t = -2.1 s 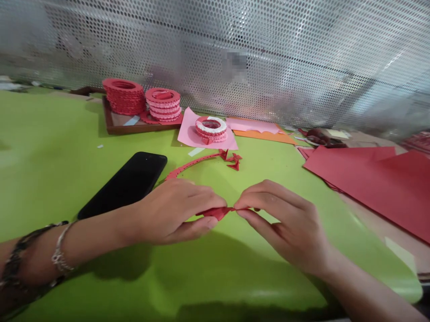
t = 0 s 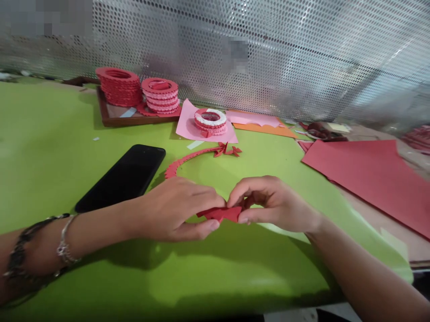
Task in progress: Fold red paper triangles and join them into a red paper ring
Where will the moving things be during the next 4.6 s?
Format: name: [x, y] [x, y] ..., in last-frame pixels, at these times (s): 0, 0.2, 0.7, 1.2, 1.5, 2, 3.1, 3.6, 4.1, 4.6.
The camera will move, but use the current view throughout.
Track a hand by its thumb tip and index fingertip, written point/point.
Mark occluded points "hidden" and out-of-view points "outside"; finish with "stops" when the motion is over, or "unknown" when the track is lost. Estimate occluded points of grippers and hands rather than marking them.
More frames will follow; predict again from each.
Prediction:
curved red paper chain: [171, 170] [171, 173] [159, 168] [160, 170] [160, 168] [160, 170] [160, 170] [168, 173] [181, 172] [181, 172]
folded red paper triangle: hidden hidden [230, 153] [230, 153] [232, 152] [215, 183] [221, 196] [237, 174] [244, 212] [240, 204]
left hand: [215, 216]/[210, 219] [215, 219]/[208, 223] [213, 214]/[208, 209] [210, 214]/[205, 208] [216, 209]/[210, 194] [211, 180]/[211, 172] [213, 189]/[209, 203] [213, 216]/[218, 208] [214, 203]/[226, 200] [217, 205]/[229, 203]
right hand: [233, 222]/[232, 211] [230, 228]/[232, 214] [229, 181]/[225, 177] [232, 166]/[226, 154] [235, 162]/[227, 156] [221, 194]/[208, 195] [219, 192]/[217, 186] [238, 173]/[237, 175] [246, 203]/[239, 212] [242, 202]/[237, 207]

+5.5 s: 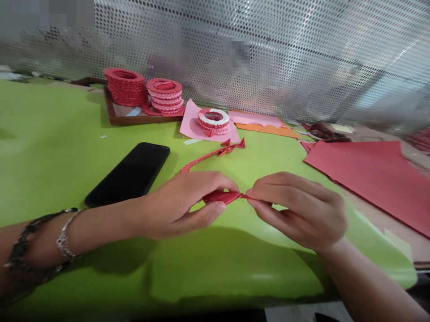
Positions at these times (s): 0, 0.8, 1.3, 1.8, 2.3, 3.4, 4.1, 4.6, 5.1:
curved red paper chain: [185, 169] [182, 169] [180, 169] [177, 170] [181, 169] [175, 165] [176, 162] [175, 161] [178, 162]
folded red paper triangle: [245, 196] [241, 193] [238, 194] [233, 193] [243, 205] hidden hidden hidden hidden
folded red paper triangle: [222, 152] [222, 152] [222, 152] [222, 152] [222, 152] [220, 153] [224, 153] [234, 172] [242, 176]
left hand: [225, 201]/[238, 200] [224, 199]/[233, 195] [221, 199]/[231, 194] [221, 200]/[230, 195] [220, 209]/[223, 207] [216, 211]/[214, 203] [214, 217]/[218, 198] [227, 172]/[219, 176] [206, 211]/[209, 203]
right hand: [250, 197]/[246, 204] [252, 197]/[246, 199] [248, 201]/[244, 205] [246, 199]/[238, 205] [248, 210]/[244, 203] [229, 159]/[217, 154] [215, 158]/[216, 153] [231, 169]/[231, 171] [241, 176]/[232, 174]

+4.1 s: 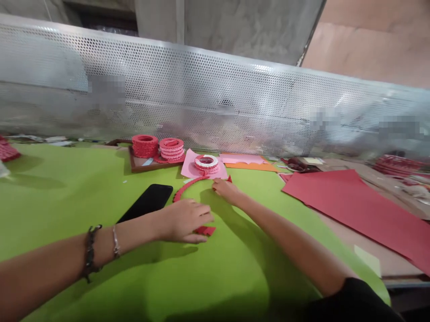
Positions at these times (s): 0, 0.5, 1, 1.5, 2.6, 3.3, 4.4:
curved red paper chain: [178, 196] [177, 196] [180, 196] [194, 192] [203, 198] [206, 199] [183, 203]
folded red paper triangle: [215, 188] [219, 200] [224, 203] [231, 206] [225, 215] [227, 214] [222, 218]
left hand: [206, 240]/[210, 224] [215, 201]/[210, 206] [200, 235]/[203, 228] [214, 213]/[213, 216] [219, 218]/[218, 222] [221, 217]/[221, 222] [219, 225]/[214, 228]
right hand: [209, 192]/[210, 188] [217, 198]/[217, 200] [225, 204]/[219, 203] [234, 206]/[229, 209] [232, 216]/[228, 220] [238, 216]/[229, 221] [230, 221]/[224, 224]

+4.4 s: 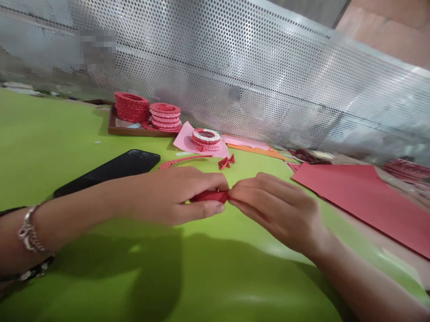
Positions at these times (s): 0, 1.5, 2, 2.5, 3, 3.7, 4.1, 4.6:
curved red paper chain: [167, 165] [167, 168] [161, 167] [162, 169] [162, 168] [162, 168] [161, 171] [210, 183]
folded red paper triangle: [229, 194] [228, 207] hidden hidden hidden hidden hidden hidden
folded red paper triangle: [223, 164] [223, 164] [223, 164] [228, 173] [233, 176] [225, 179] [247, 164] hidden
left hand: [220, 206]/[212, 210] [218, 216]/[209, 217] [211, 215]/[198, 214] [212, 213]/[203, 207] [213, 196]/[210, 186] [213, 181]/[207, 192] [213, 220]/[214, 204] [216, 188]/[224, 189]
right hand: [237, 201]/[228, 205] [233, 208]/[234, 201] [225, 175]/[222, 164] [232, 173]/[226, 175] [227, 178]/[224, 178] [221, 180]/[224, 179] [246, 164]/[246, 166] [244, 191]/[243, 199]

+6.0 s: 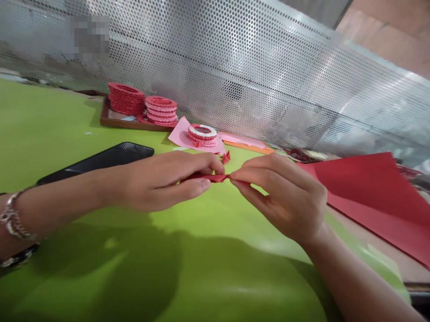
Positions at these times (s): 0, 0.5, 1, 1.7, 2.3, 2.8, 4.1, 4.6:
folded red paper triangle: [232, 178] [232, 175] [232, 176] [237, 179] [227, 180] [229, 182] [231, 175] [223, 181]
left hand: [204, 181]/[217, 184] [209, 179]/[222, 184] [210, 184]/[219, 183] [209, 183]/[218, 187] [211, 185]/[214, 188] [213, 185]/[214, 187] [215, 180]/[219, 185] [214, 188]/[211, 194]

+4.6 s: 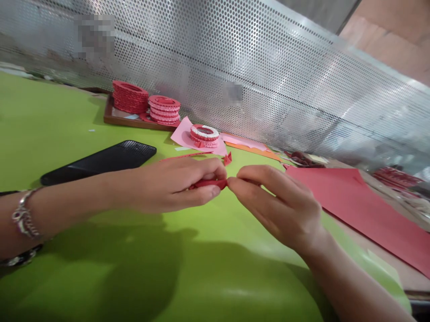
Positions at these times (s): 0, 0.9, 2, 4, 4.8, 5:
curved red paper chain: [203, 183] [166, 160] [165, 160] [169, 161] stops
folded red paper triangle: [227, 182] [234, 200] [231, 199] hidden hidden hidden
folded red paper triangle: [228, 159] [228, 159] [228, 159] [228, 159] [240, 155] [244, 160]
left hand: [217, 189]/[214, 195] [210, 204]/[210, 211] [217, 204]/[209, 205] unknown
right hand: [243, 184]/[234, 197] [238, 209]/[236, 196] [240, 200]/[239, 193] [233, 164]/[233, 166] [221, 163]/[221, 160] [222, 161]/[222, 159]

